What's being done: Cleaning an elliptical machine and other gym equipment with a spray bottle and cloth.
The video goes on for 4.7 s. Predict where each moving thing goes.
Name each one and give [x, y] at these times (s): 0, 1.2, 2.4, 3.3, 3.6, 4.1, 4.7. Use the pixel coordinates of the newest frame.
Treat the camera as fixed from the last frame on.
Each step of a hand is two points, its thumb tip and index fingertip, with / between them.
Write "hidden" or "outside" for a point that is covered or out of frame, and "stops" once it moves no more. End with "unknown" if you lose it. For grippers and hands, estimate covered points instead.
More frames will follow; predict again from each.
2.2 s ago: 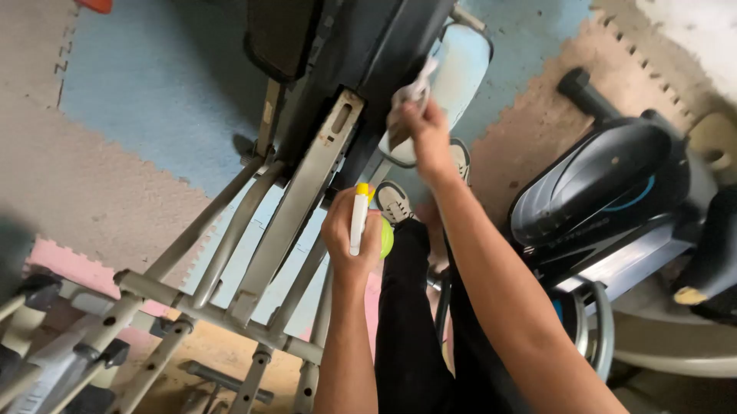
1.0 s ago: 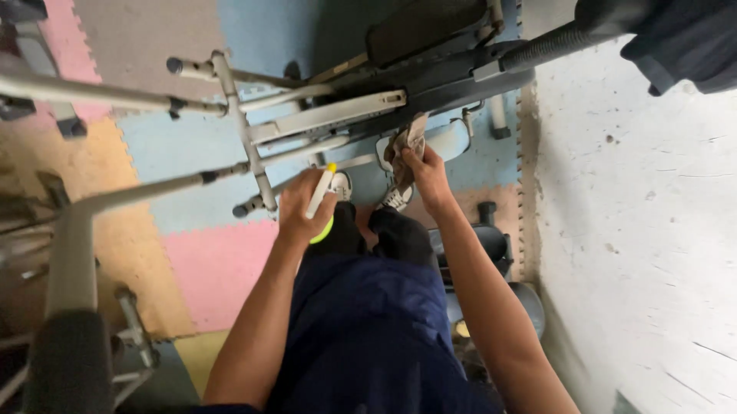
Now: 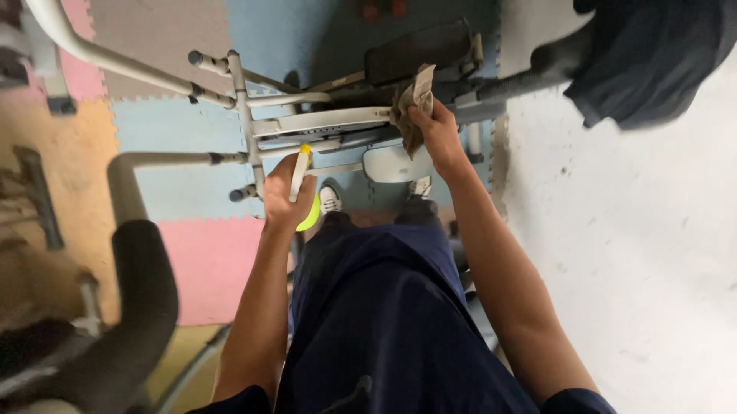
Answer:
green spray bottle with white and yellow nozzle: [303, 191] [380, 197] [380, 165] [362, 177] [359, 185] [363, 197] [355, 204]
dirty grey cleaning cloth: [412, 106] [404, 108] [316, 129] [310, 130] [373, 117] [346, 136] [331, 137]
left hand: [308, 176]/[307, 157] [377, 183]/[361, 174] [379, 161]/[359, 155] [361, 173]/[344, 171] [358, 181]/[342, 178] [363, 193]/[347, 192] [357, 200]/[339, 199]
right hand: [413, 107]/[406, 101] [401, 112]/[393, 110] [313, 129]/[313, 126] [321, 133]/[307, 126] [380, 128]/[366, 129] [358, 139]/[344, 138] [343, 152]/[333, 149]

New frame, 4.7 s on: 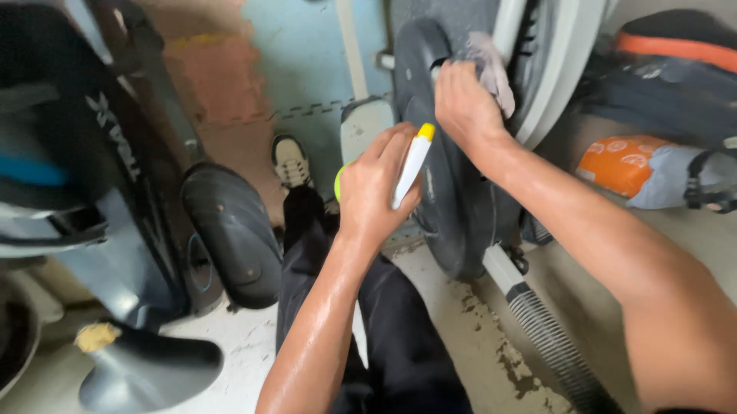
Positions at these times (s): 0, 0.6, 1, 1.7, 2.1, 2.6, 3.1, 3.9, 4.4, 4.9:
green spray bottle with white and yellow nozzle: [405, 175] [411, 181] [422, 167] [406, 156] [401, 120] [356, 96] [320, 130] [321, 61] [294, 30] [298, 25]
dirty grey cleaning cloth: [488, 69] [482, 43] [492, 16] outside [506, 28] hidden hidden outside outside outside
left hand: [413, 176]/[415, 130] [419, 180]/[420, 137] [431, 165]/[432, 118] [411, 153]/[414, 102] [409, 125]/[410, 60] [365, 94]/[358, 14] [333, 130]/[315, 65] [329, 58]/[311, 12] [300, 29]/outside [301, 18]/outside
right hand: [452, 95]/[456, 71] [509, 76]/[500, 51] unknown

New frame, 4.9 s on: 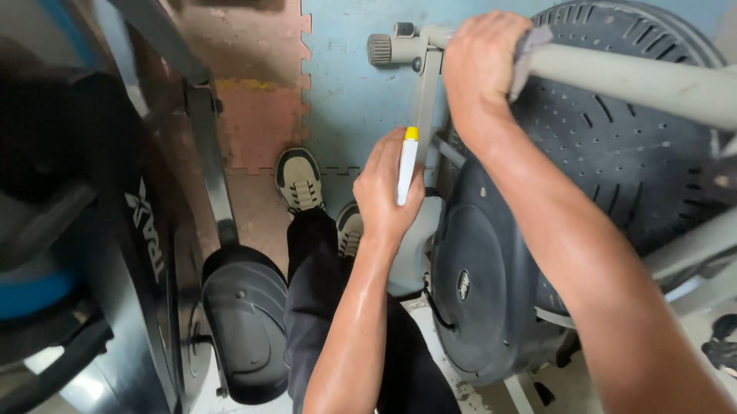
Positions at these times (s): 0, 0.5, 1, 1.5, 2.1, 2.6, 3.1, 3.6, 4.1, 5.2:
green spray bottle with white and yellow nozzle: [407, 170] [416, 165] [412, 154] [397, 143] [404, 135] [407, 149] [471, 346] hidden hidden hidden
dirty grey cleaning cloth: [526, 55] [514, 58] [530, 61] [404, 44] [405, 52] [382, 81] [454, 172] outside hidden hidden
left hand: [410, 162]/[405, 130] [419, 156]/[413, 121] [421, 152]/[411, 124] [402, 143]/[398, 119] [409, 131]/[405, 105] [415, 147]/[406, 118] [481, 327]/[474, 278] unknown
right hand: [475, 37]/[498, 15] [470, 49]/[476, 24] [487, 49]/[490, 36] [385, 60]/[373, 32] [411, 72]/[426, 39] [394, 83]/[403, 57] [467, 172]/[459, 145] outside unknown

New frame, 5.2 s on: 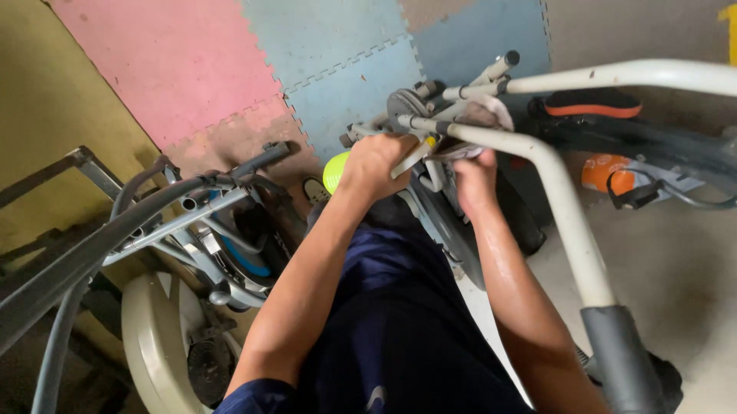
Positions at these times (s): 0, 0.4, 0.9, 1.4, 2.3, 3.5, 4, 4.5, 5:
green spray bottle with white and yellow nozzle: [374, 167] [392, 136] [426, 77] [423, 71] outside outside outside outside [635, 46]
dirty grey cleaning cloth: [478, 124] [466, 122] [460, 135] [504, 135] [507, 100] [549, 168] [548, 213] [581, 257] [650, 201]
left hand: [405, 168]/[411, 147] [426, 134]/[434, 124] [444, 104]/[458, 107] [438, 96]/[451, 102] outside/[493, 15] outside outside outside [624, 71]/[651, 116]
right hand: [451, 152]/[461, 119] [432, 136]/[442, 117] [447, 140]/[469, 128] [502, 147]/[507, 127] [503, 95]/[522, 112] [547, 187]/[549, 202] [567, 111]/[567, 126] [579, 158]/[576, 169] [687, 261]/[634, 253]

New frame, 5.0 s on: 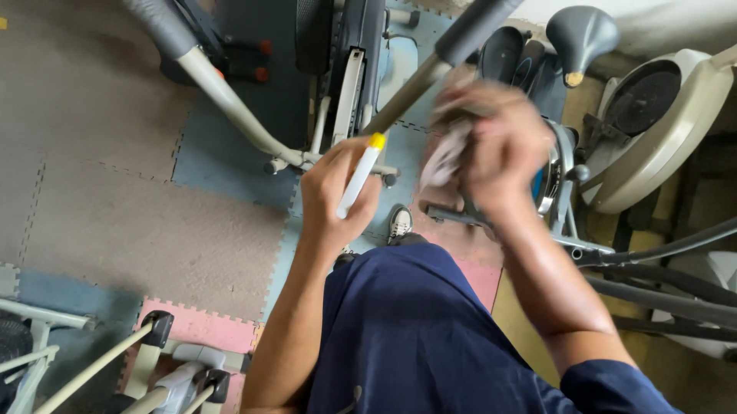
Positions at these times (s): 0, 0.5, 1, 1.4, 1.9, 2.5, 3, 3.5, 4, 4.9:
green spray bottle with white and yellow nozzle: [357, 182] [409, 151] [400, 163] [398, 161] [401, 166] [361, 224] [324, 274] [332, 268] [369, 242] [356, 229]
dirty grey cleaning cloth: [451, 138] [468, 12] outside [441, 56] [470, 31] [360, 151] [377, 185] [410, 242] [425, 212] [381, 187]
left hand: [364, 172]/[370, 141] [415, 138]/[422, 100] [409, 152]/[423, 131] [414, 151]/[425, 111] [413, 161]/[420, 129] [368, 219]/[364, 191] [332, 268]/[322, 235] [336, 268]/[336, 247] [379, 236]/[376, 229] [358, 226]/[358, 214]
right hand: [485, 121]/[465, 105] [449, 45]/outside outside [448, 42]/[444, 17] outside [348, 150]/[352, 136] [369, 172]/[373, 148] [434, 217]/[405, 216] [447, 197]/[420, 193] [378, 194]/[385, 183]

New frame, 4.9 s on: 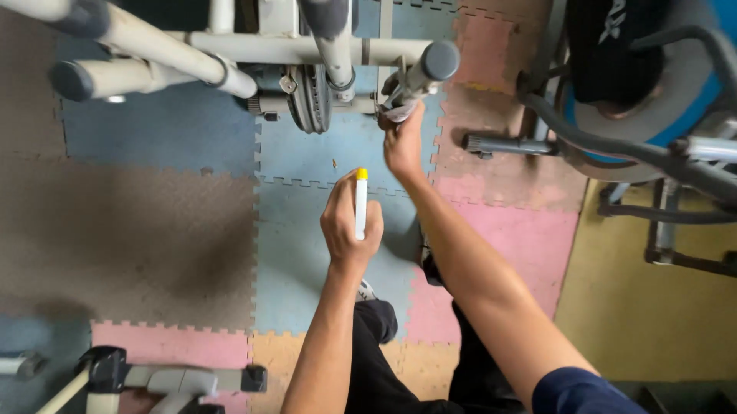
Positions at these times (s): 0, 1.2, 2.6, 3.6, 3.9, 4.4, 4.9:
green spray bottle with white and yellow nozzle: [360, 207] [350, 186] [320, 180] [322, 181] [320, 180] [321, 174] [344, 168]
dirty grey cleaning cloth: [397, 106] [410, 104] [354, 100] [354, 105] [341, 114] [357, 112] [349, 119]
left hand: [363, 200]/[359, 171] [354, 184]/[352, 167] [325, 175]/[318, 163] [330, 177]/[322, 167] [329, 176]/[321, 163] [330, 172]/[319, 156] [346, 161]/[335, 158]
right hand: [393, 121]/[406, 94] [387, 115]/[407, 97] [335, 112]/[330, 95] [363, 121]/[362, 102] [325, 120]/[319, 104] [349, 131]/[334, 119] [357, 135]/[358, 120]

